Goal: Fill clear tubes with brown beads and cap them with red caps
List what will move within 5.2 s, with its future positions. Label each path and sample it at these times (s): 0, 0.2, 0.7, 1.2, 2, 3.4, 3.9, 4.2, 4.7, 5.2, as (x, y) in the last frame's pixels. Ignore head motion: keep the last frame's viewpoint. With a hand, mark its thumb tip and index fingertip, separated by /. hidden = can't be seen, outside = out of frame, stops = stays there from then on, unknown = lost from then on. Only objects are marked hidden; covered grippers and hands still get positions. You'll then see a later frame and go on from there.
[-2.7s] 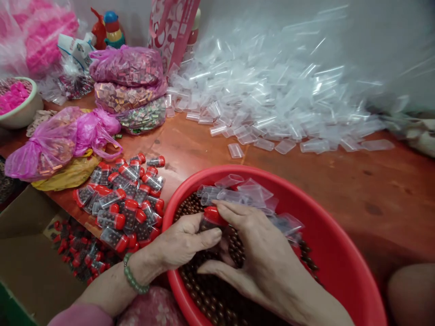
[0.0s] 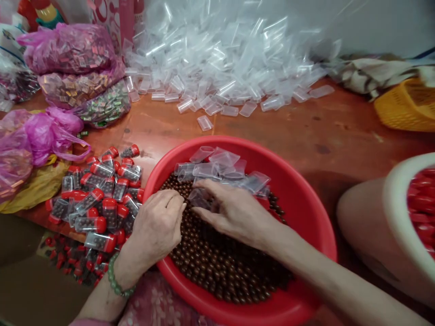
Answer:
clear plastic tube: (201, 198) (190, 208) (192, 222) (196, 242) (206, 226) (198, 216) (207, 227) (201, 223) (192, 215) (181, 203)
red cap: hidden hidden hidden hidden (320, 235) (226, 214) (228, 226) (238, 222) (237, 207) (225, 203)
left hand: (182, 206)/(187, 206) (181, 206)/(185, 207) (203, 257)/(202, 245) (196, 243)/(211, 236) (227, 240)/(224, 228) (223, 223)/(218, 218) (220, 236)/(218, 235) (216, 231)/(216, 226) (206, 227)/(205, 216) (197, 219)/(202, 204)
right hand: (198, 205)/(193, 190) (191, 213)/(188, 209) (197, 232)/(203, 242) (208, 235)/(201, 239) (303, 235)/(297, 227) (234, 221)/(219, 210) (250, 227)/(213, 218) (258, 224)/(224, 215) (243, 213)/(232, 196) (231, 207)/(225, 189)

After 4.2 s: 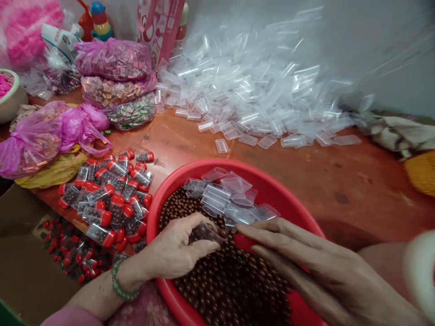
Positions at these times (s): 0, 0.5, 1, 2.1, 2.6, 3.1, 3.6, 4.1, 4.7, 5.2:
clear plastic tube: (205, 235) (199, 225) (193, 211) (195, 215) (193, 209) (191, 209) (192, 206) (190, 202) (187, 207) (189, 213)
red cap: (245, 241) (246, 228) (235, 221) hidden hidden (215, 192) (198, 194) (194, 194) (193, 197) (188, 196)
left hand: (219, 246)/(220, 242) (211, 239)/(211, 229) (204, 230)/(211, 217) (204, 228)/(212, 221) (202, 223)/(208, 213) (193, 231)/(209, 208) (203, 217)/(217, 204) (197, 210)/(209, 197) (204, 212)/(204, 210) (192, 200)/(201, 212)
right hand: (265, 248)/(232, 232) (251, 234)/(244, 215) (240, 226)/(238, 208) (230, 220)/(204, 205) (227, 213)/(207, 197) (217, 197)/(209, 184) (200, 198)/(194, 187) (197, 197)/(195, 190) (177, 221)/(186, 188) (180, 216)/(183, 189)

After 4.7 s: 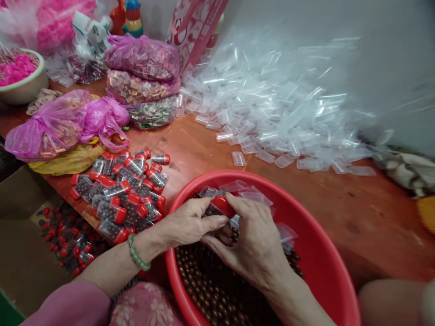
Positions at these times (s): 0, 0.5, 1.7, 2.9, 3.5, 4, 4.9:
clear plastic tube: (215, 215) (218, 222) hidden (123, 192) stops
red cap: (223, 206) (217, 204) hidden (127, 180) stops
clear plastic tube: hidden hidden hidden (238, 249) (237, 262) (241, 257) (250, 258)
left hand: (242, 223)/(233, 221) (234, 209)/(232, 223) (151, 198)/(152, 184) (228, 262)/(238, 224) (243, 274)/(242, 275) (244, 268)/(243, 270) (266, 273)/(271, 267)
right hand: (202, 227)/(221, 195) (205, 223)/(217, 196) (262, 240)/(248, 236) (237, 260)/(219, 241) (272, 286)/(258, 273) (262, 273)/(275, 284) (267, 250)/(258, 256)

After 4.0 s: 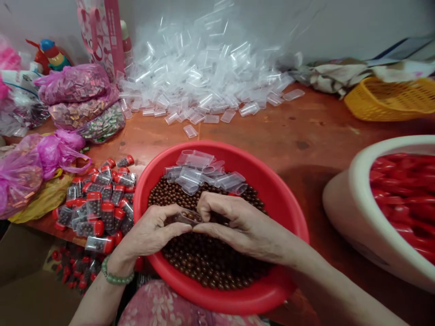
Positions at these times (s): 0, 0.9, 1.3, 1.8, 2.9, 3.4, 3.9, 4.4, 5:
clear plastic tube: (186, 218) (185, 216) (185, 219) (178, 213) (183, 218) (181, 219) (181, 223) (173, 220) (176, 229)
red cap: hidden (217, 205) (212, 211) (200, 218) (183, 206) (181, 207) (182, 211) (176, 208) (176, 213)
left hand: (192, 226)/(198, 228) (195, 222)/(201, 215) (203, 226)/(202, 216) (196, 216)/(192, 209) (193, 224)/(198, 219) (192, 227)/(194, 224) (195, 229)/(195, 230) (189, 220)/(189, 223) (173, 200)/(179, 214)
right hand: (195, 224)/(208, 227) (227, 202)/(224, 211) (225, 198)/(223, 183) (212, 218)/(200, 202) (189, 209)/(174, 197) (186, 213)/(173, 202) (185, 215)/(180, 211) (175, 229)/(171, 198) (176, 229)/(170, 206)

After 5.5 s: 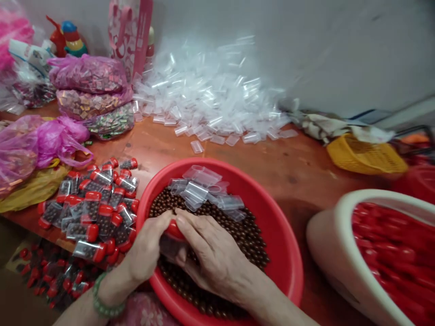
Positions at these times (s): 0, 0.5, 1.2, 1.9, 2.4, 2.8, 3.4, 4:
clear plastic tube: hidden (231, 200) (207, 227) (194, 243) (211, 270) (199, 261) (208, 242) (191, 228)
left hand: (166, 217)/(182, 222) (109, 210)/(105, 193) (178, 223)/(180, 216) (186, 246)/(190, 212) (215, 276)/(220, 248) (204, 265)/(205, 257) (220, 254)/(221, 241) (208, 231)/(197, 221)
right hand: (185, 243)/(178, 216) (231, 204)/(230, 202) (217, 229)/(211, 232) (192, 256)/(182, 239) (227, 291)/(212, 262) (218, 286)/(229, 287) (236, 216)/(236, 212) (376, 248)/(387, 225)

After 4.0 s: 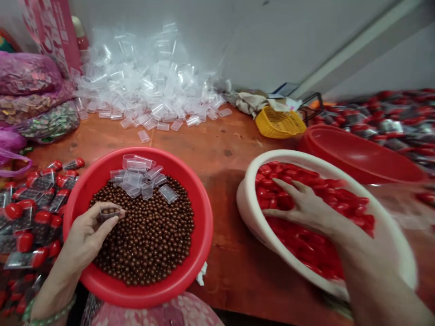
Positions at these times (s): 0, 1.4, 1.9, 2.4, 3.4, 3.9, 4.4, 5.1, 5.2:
clear plastic tube: (109, 216) (165, 193) (171, 208) (158, 215) (122, 232) (116, 231) (115, 227) (113, 223) (110, 224)
handful of red caps: hidden hidden hidden (185, 198) (160, 190) stops
red cap: hidden hidden hidden hidden (157, 226) (135, 222) (115, 219) (109, 218) (109, 215)
left hand: (121, 215)/(120, 209) (171, 203)/(181, 188) (178, 220)/(175, 218) unknown

